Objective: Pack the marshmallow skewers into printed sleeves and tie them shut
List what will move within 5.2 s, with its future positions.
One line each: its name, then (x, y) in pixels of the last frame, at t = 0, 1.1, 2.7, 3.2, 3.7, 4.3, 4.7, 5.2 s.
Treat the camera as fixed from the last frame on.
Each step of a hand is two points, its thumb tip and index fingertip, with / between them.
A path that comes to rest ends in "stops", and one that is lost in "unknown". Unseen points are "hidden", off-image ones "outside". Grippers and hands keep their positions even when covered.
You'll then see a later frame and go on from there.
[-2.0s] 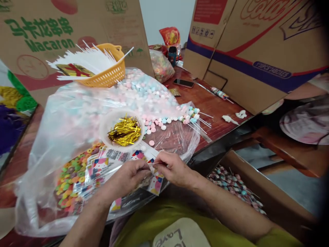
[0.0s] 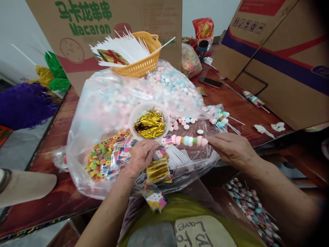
printed clear candy sleeve: (159, 143) (165, 138) (172, 144) (174, 150) (176, 149) (172, 154) (175, 158) (168, 150)
pastel marshmallow skewer with green ring: (190, 141) (193, 138) (200, 143) (201, 149) (199, 143) (192, 153) (181, 158) (182, 150)
left hand: (156, 148)/(159, 146) (160, 145)/(158, 147) (164, 151)/(165, 153) (167, 150)/(166, 153) (170, 155)/(162, 158) (182, 167)/(177, 161) (187, 175)/(180, 167) (169, 155)/(163, 153)
right hand: (213, 144)/(204, 143) (216, 146)/(207, 142) (230, 147)/(215, 143) (229, 146)/(213, 146) (221, 144)/(212, 145) (217, 154)/(207, 155) (200, 156)/(193, 156) (207, 152)/(197, 152)

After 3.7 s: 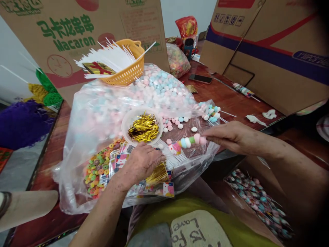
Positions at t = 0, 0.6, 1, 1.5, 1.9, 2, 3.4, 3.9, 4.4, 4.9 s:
printed clear candy sleeve: (169, 151) (165, 156) (168, 160) (162, 153) (168, 154) (165, 152) (167, 156) (163, 162) (148, 165) (133, 168)
pastel marshmallow skewer with green ring: (189, 142) (184, 153) (174, 159) (175, 151) (172, 154) (169, 151) (167, 156) (163, 159) (149, 161) (134, 164)
left hand: (163, 157)/(157, 161) (176, 168)/(171, 162) (181, 175)/(174, 168) (164, 157)/(157, 156) (168, 154)/(161, 152) (172, 157)/(163, 152) (175, 162)/(173, 158) (166, 159)/(167, 166) unknown
right hand: (208, 142)/(201, 143) (206, 152)/(198, 153) (191, 155)/(185, 155) (198, 150)/(189, 151) (190, 154)/(184, 156) (192, 148)/(184, 147) (171, 152)/(172, 153) (163, 157)/(166, 160) (166, 165)/(153, 162) (164, 173)/(169, 178)

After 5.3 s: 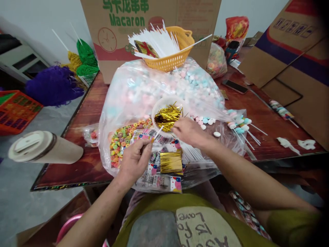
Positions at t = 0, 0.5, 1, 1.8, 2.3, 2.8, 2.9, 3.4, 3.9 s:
printed clear candy sleeve: (148, 146) (150, 155) (153, 168) (167, 171) (167, 173) (171, 174) (173, 177) (168, 178) (166, 178)
pastel marshmallow skewer with green ring: (150, 143) (151, 151) (153, 165) (168, 168) (167, 171) (172, 171) (173, 175) (168, 176) (166, 174)
gold twist tie: hidden hidden (170, 130) (166, 147) (169, 152) (173, 149) (172, 154) (171, 151) (168, 146)
left hand: (152, 147)/(154, 148) (154, 142)/(151, 145) (157, 148)/(154, 148) (173, 150)/(170, 154) (171, 154)/(169, 160) (175, 156)/(175, 163) (177, 159)/(175, 164) (174, 153)/(169, 161) (169, 144)/(164, 151)
right hand: (172, 131)/(175, 136) (172, 133)/(174, 133) (173, 134)/(173, 139) (174, 153)/(166, 147) (171, 154)/(167, 149) (174, 155)/(168, 156) (176, 161)/(168, 161) (170, 155)/(175, 161) (172, 153)/(173, 155)

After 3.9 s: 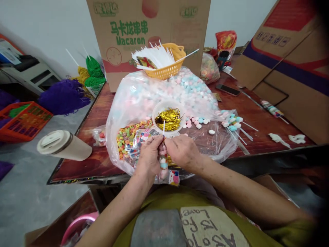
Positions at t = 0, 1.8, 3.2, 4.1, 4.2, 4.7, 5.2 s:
printed clear candy sleeve: hidden hidden (183, 142) (177, 139) (178, 139) (176, 143) (180, 146)
pink and white marshmallow skewer with orange ring: hidden hidden hidden hidden (218, 138) (209, 139) (203, 148)
left hand: (165, 134)/(162, 141) (168, 170)/(166, 168) (183, 145)/(177, 151) (168, 143)/(171, 145) (168, 143)/(171, 145) (168, 147)/(171, 150) (175, 147)/(170, 153)

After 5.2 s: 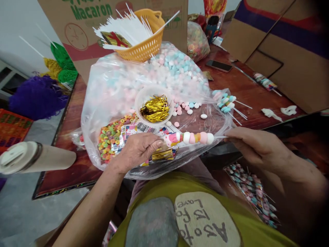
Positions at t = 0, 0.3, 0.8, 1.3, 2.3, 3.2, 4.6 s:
printed clear candy sleeve: (167, 141) (170, 149) (168, 148) (160, 147) (165, 146) (158, 161) (153, 169)
pink and white marshmallow skewer with orange ring: (192, 139) (188, 146) (174, 147) (168, 146) (165, 146) (158, 161) (153, 169)
left hand: (161, 144)/(157, 149) (171, 161)/(166, 139) (181, 161)/(179, 154) (164, 157)/(164, 153) (165, 152)/(161, 150) (169, 152)/(170, 157) (165, 160)/(164, 168)

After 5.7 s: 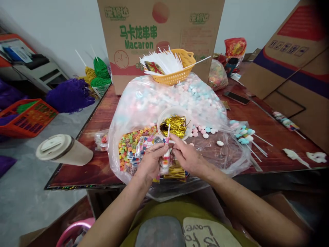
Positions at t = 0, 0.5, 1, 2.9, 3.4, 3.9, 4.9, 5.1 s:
printed clear candy sleeve: (165, 162) (168, 173) (173, 171) hidden hidden (289, 240) hidden hidden
pink and white marshmallow skewer with orange ring: (166, 159) (169, 172) (173, 169) hidden hidden (292, 243) hidden hidden
gold twist tie: (168, 139) (169, 152) (169, 158) hidden hidden hidden hidden hidden
printed clear candy sleeve: hidden hidden hidden hidden hidden (180, 156) (186, 155) (191, 160)
left hand: (171, 149)/(169, 149) (177, 160)/(175, 165) (175, 161)/(173, 172) unknown
right hand: (174, 151)/(168, 149) (177, 158)/(166, 146) (178, 163)/(176, 149) (177, 172)/(179, 172) (229, 174)/(226, 166) (312, 243)/(310, 245) (190, 160)/(189, 151) (194, 161)/(197, 168)

